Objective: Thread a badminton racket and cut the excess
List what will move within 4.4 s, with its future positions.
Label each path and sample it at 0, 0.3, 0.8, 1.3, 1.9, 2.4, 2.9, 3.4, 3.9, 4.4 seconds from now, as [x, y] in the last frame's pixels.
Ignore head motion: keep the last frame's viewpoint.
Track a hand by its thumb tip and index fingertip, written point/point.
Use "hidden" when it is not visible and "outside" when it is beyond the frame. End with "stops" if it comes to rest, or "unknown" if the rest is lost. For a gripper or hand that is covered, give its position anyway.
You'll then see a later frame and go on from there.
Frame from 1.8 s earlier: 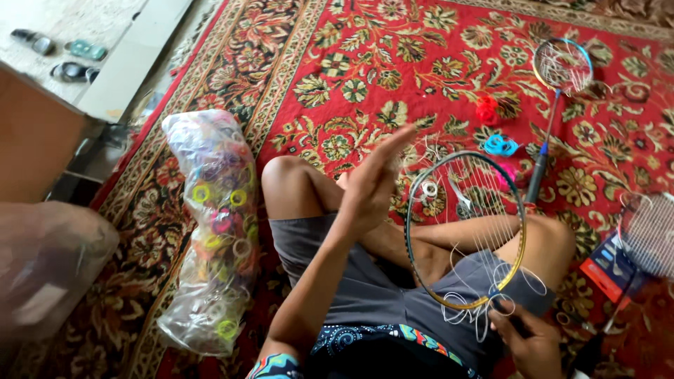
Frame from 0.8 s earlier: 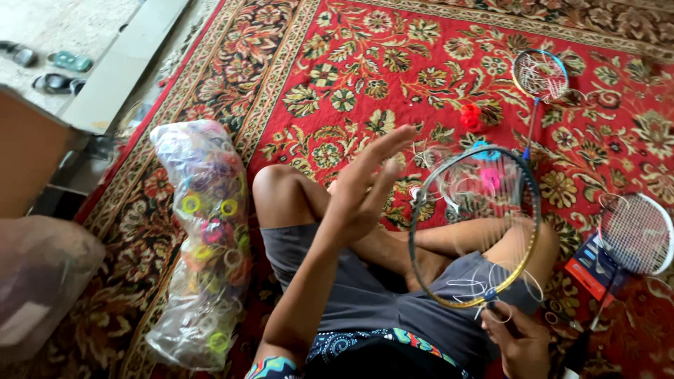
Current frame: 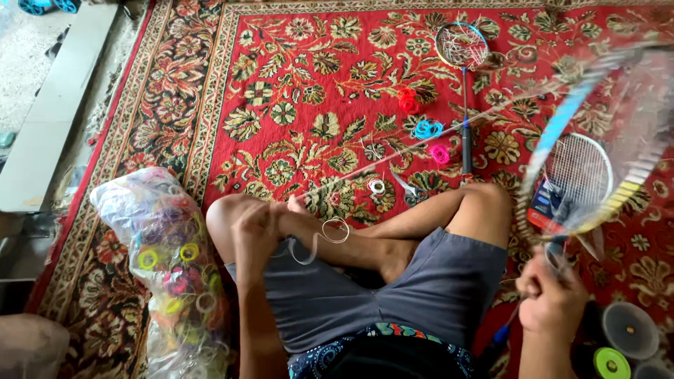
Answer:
blue and yellow badminton racket: [595, 153] [534, 151] [428, 200] [602, 159] [415, 209] [400, 223] [390, 224] [388, 228] [373, 241] [372, 253]
white racket string: [390, 158] [441, 100] [372, 154] [381, 147] [362, 174] [327, 206] [314, 205] [345, 207] [335, 225] [326, 223]
left hand: [277, 210]/[279, 225] [286, 201]/[271, 185] [287, 144]/[318, 102] [267, 189]/[265, 203] [332, 155]/[337, 142] [285, 181]/[262, 187] [277, 155]/[275, 181] [294, 172]/[300, 156] [312, 198]/[323, 210] [319, 200]/[333, 221]
right hand: [536, 256]/[532, 249] [506, 260]/[504, 253] [454, 277]/[458, 268] [548, 251]/[541, 252] [450, 290]/[452, 277] [450, 285]/[443, 285] [442, 288]/[436, 280] [434, 288]/[427, 280] [439, 281]/[442, 279] [337, 222]/[329, 213]

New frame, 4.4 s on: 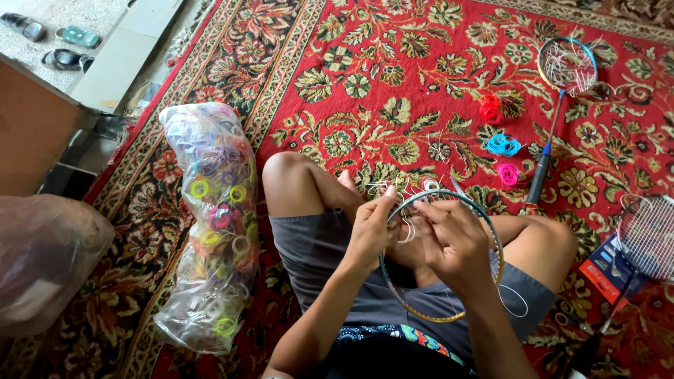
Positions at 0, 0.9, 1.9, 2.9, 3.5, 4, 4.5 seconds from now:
blue and yellow badminton racket: [441, 256] [436, 255] [439, 251] [441, 259] [436, 187] [427, 180] [443, 166]
white racket string: [400, 211] [397, 204] [403, 203] [422, 208] [426, 172] [425, 197] [454, 250]
left hand: [395, 185]/[403, 211] [388, 196]/[399, 217] [385, 193]/[388, 202] [400, 251]/[389, 235] [403, 190]/[402, 173] [447, 245]/[447, 250] [448, 279]/[450, 275]
right hand: [418, 214]/[414, 203] [415, 217]/[405, 216] [420, 226]/[418, 226] [489, 288]/[482, 295] [475, 277]/[466, 267] [456, 276]/[450, 264] [461, 253]/[455, 250]

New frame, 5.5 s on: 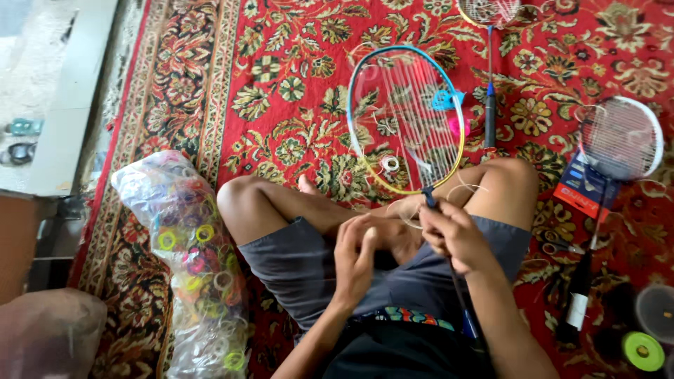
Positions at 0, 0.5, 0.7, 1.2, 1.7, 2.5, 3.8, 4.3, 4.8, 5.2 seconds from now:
blue and yellow badminton racket: [406, 123] [403, 118] [407, 115] [394, 116] [385, 138] [360, 147] [350, 155] [366, 148] [364, 149] [353, 155]
white racket string: [408, 213] [416, 245] [401, 238] [407, 220] [382, 243] [387, 258] [382, 232] [379, 245] [377, 248] [389, 240]
left hand: [374, 230]/[373, 215] [418, 301]/[413, 296] [403, 280]/[394, 279] [409, 265]/[402, 270] [366, 223]/[366, 224] [406, 315]/[410, 317] [393, 246]/[386, 245] [399, 277]/[401, 282] [377, 304]/[376, 273] [383, 243]/[385, 246]
right hand: [421, 207]/[423, 213] [422, 207]/[413, 210] [421, 206]/[422, 214] [415, 222]/[408, 212] [404, 237]/[410, 247] [393, 224]/[385, 238] [389, 264]/[400, 272] [400, 208]/[392, 239] [387, 232]/[395, 249] [395, 265]/[403, 254]

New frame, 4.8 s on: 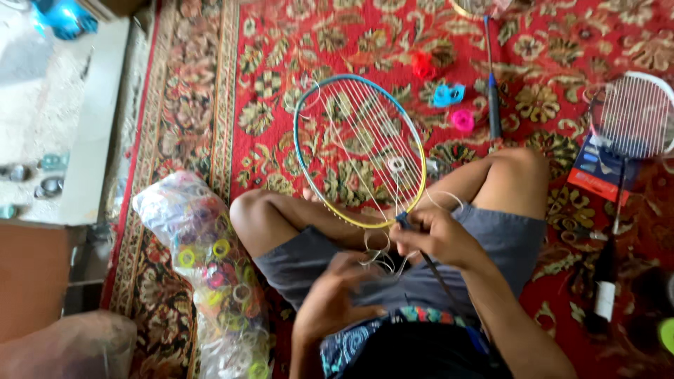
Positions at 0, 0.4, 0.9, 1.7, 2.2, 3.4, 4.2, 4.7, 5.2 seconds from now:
blue and yellow badminton racket: [360, 154] [351, 160] [359, 157] [368, 149] [352, 158] [351, 154] [352, 159] [384, 183] [404, 157]
white racket string: [381, 249] [393, 240] [393, 259] [382, 252] [395, 264] [395, 262] [390, 272] [385, 257] [373, 251]
left hand: [387, 305]/[383, 274] [387, 244]/[389, 246] [409, 314]/[411, 314] [406, 296]/[413, 293] [390, 235]/[378, 211] [392, 234]/[391, 232] [396, 232]/[390, 222] [352, 224]/[357, 217] [348, 255]/[345, 233]
right hand: [389, 233]/[400, 249] [401, 264]/[409, 254] [394, 216]/[389, 236] [391, 235]/[389, 236] [378, 258]/[387, 259] [397, 220]/[404, 253] [396, 230]/[406, 249] [427, 257]/[431, 266] [436, 237]/[433, 250]

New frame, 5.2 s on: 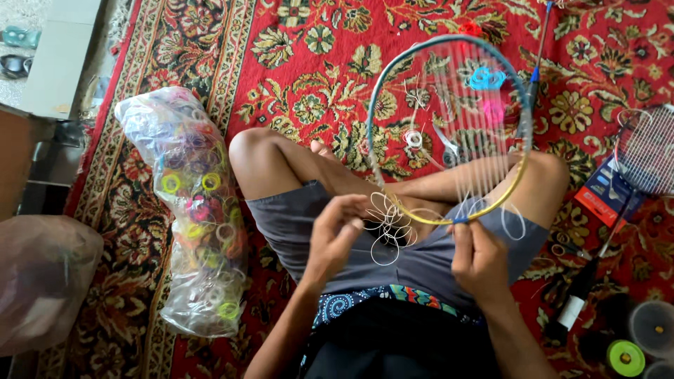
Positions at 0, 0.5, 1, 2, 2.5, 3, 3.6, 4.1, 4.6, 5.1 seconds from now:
blue and yellow badminton racket: [451, 132] [459, 124] [461, 121] [468, 117] [454, 118] [441, 120] [444, 118] [442, 119] [441, 119] [435, 122]
white racket string: [388, 223] [390, 220] [392, 222] [404, 212] [425, 212] [429, 209] [429, 202] stops
left hand: [364, 221]/[366, 198] [365, 194]/[371, 185] [358, 184]/[373, 174] [393, 227]/[395, 194] [426, 233]/[430, 216] [445, 223]/[443, 216] [449, 218]/[451, 217] [447, 216]/[449, 217] [448, 215]/[449, 218] [447, 219]/[444, 204]
right hand: [460, 225]/[451, 236] [466, 218]/[455, 228] [467, 215]/[456, 225] [470, 210]/[459, 222] [469, 206]/[455, 227] [458, 206]/[443, 232] [460, 205]/[448, 227] [459, 207]/[446, 229] [460, 210]/[446, 229] [459, 215]/[446, 233]

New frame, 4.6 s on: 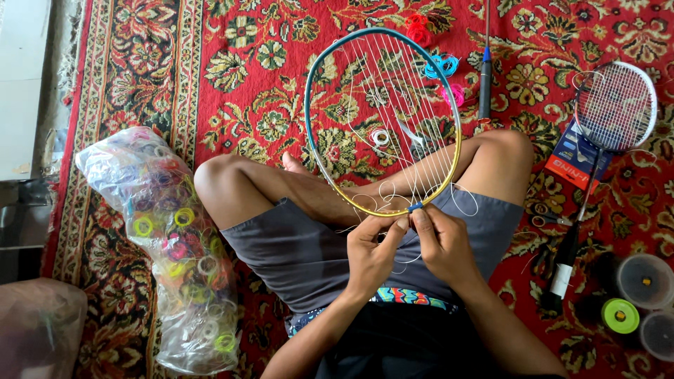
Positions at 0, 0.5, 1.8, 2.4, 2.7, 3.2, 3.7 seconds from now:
blue and yellow badminton racket: [383, 124] [380, 127] [382, 201] [379, 204] [391, 196] [379, 204] [381, 203]
white racket string: [385, 206] [387, 205] [364, 223] [363, 225] [372, 220] [361, 227] [363, 225]
left hand: [407, 218]/[408, 220] [409, 221]/[404, 205] [321, 170]/[323, 172] [321, 176]/[326, 182] [324, 188]/[305, 163] [320, 183]/[302, 159] [326, 176]/[312, 164]
right hand: [419, 210]/[411, 230] [420, 214]/[411, 234] [425, 261]/[419, 267] [421, 264]/[422, 274] [422, 263]/[421, 273] [422, 266]/[417, 270] [423, 265]/[417, 268]

